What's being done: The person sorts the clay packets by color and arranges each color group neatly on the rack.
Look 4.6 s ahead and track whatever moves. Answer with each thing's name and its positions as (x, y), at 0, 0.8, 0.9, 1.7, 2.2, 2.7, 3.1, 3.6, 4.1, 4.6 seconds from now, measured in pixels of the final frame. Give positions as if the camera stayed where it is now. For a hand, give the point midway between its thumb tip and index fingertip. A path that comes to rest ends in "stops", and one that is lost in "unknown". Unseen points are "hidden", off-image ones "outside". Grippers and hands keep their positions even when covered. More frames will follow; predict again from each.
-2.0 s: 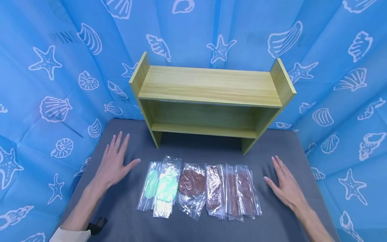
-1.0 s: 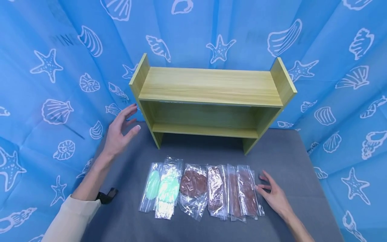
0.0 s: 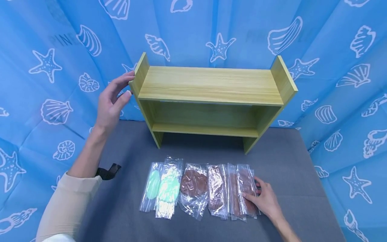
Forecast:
brown clay packet in clear plastic: (247, 190) (246, 188) (246, 187) (244, 178) (237, 169) (227, 155) (215, 149) (198, 137) (187, 132) (176, 126)
left hand: (135, 84) (141, 79) (140, 78) (141, 69) (140, 70) stops
right hand: (252, 186) (253, 182) (252, 181) (248, 172) (246, 163) (237, 153) (226, 146) (209, 133) (197, 128) (185, 125)

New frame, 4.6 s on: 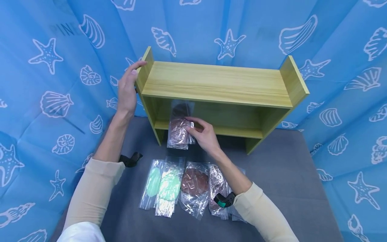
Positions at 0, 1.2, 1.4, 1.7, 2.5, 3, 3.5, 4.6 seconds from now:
brown clay packet in clear plastic: (180, 124) (168, 118) stops
right hand: (190, 123) (176, 113) (176, 113) (178, 114) (183, 120) (198, 129) (212, 140) (241, 165)

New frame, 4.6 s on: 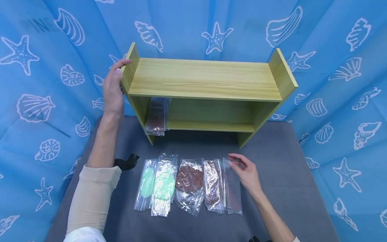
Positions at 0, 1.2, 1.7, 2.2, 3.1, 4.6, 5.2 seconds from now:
brown clay packet in clear plastic: (233, 187) (233, 187) (233, 187) (232, 186) (230, 186) (220, 162) (219, 155)
right hand: (234, 160) (248, 182) (244, 185) (237, 186) (235, 185) (229, 167) (231, 159)

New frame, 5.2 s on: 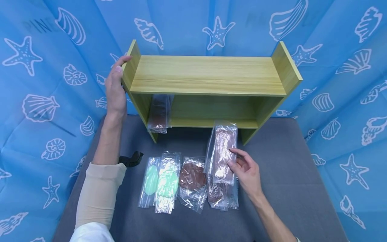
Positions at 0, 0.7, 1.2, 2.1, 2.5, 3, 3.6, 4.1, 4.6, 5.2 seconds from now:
brown clay packet in clear plastic: (222, 153) (219, 138) (213, 127) (193, 117) (186, 116) (181, 114) (177, 113) stops
right hand: (234, 157) (229, 140) (223, 129) (203, 117) (195, 115) (189, 111) (186, 111) (185, 113) (191, 115) (200, 123)

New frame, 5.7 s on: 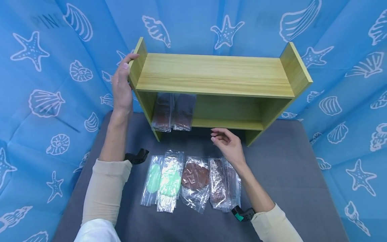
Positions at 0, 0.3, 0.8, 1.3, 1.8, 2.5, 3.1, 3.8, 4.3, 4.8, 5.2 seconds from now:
brown clay packet in clear plastic: (218, 184) (218, 184) (218, 184) (218, 184) (218, 184) (218, 184) (219, 184) (219, 183) (220, 179) (221, 172) (219, 167)
right hand: (216, 135) (221, 141) (226, 153) (227, 166) (230, 176) (228, 182) (221, 187) (221, 186) (220, 181) (224, 175) (223, 171)

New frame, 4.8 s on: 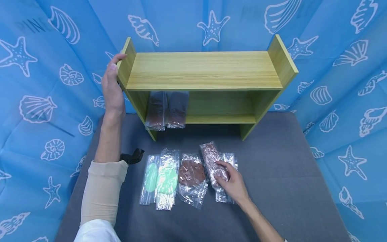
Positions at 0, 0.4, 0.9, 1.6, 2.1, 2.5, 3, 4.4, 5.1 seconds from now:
brown clay packet in clear plastic: (214, 167) (212, 161) (209, 154) (207, 143) (204, 130) (201, 125) (195, 121) (196, 112) (197, 111)
right hand: (219, 170) (218, 166) (216, 164) (215, 150) (211, 139) (207, 134) (205, 127) (203, 114) (204, 113)

